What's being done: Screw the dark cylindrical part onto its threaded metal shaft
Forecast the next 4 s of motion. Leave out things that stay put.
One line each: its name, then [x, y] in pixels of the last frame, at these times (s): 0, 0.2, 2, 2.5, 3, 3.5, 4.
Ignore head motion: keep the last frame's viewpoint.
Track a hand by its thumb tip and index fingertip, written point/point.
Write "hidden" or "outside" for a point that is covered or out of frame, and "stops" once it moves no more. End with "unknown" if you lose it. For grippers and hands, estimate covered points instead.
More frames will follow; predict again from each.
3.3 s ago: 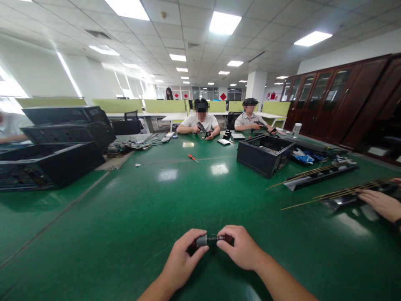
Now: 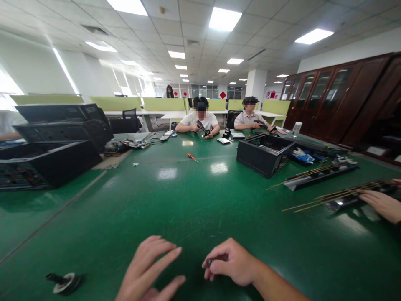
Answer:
grey and black cylindrical assembly with metal shaft: [64, 283] [64, 283] hidden [184, 237] [200, 252] stops
dark ribbed cylindrical part: [211, 262] hidden hidden hidden [215, 248] [219, 250] [218, 250]
left hand: [179, 269]/[182, 250] [216, 275]/[221, 264] unknown
right hand: [208, 272]/[203, 272] [210, 274]/[209, 282] [212, 273]/[203, 249] [215, 260]/[211, 226] [218, 259]/[210, 242] [215, 260]/[211, 253] [212, 258]/[209, 254]

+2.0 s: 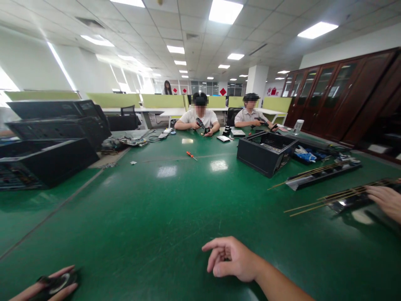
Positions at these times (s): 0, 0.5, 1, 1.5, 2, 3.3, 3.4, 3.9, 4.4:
grey and black cylindrical assembly with metal shaft: hidden [181, 241] [198, 256] stops
right hand: [212, 280]/[202, 253] [214, 264]/[210, 229] [217, 263]/[209, 245] [214, 264]/[210, 256] [211, 262]/[208, 258] stops

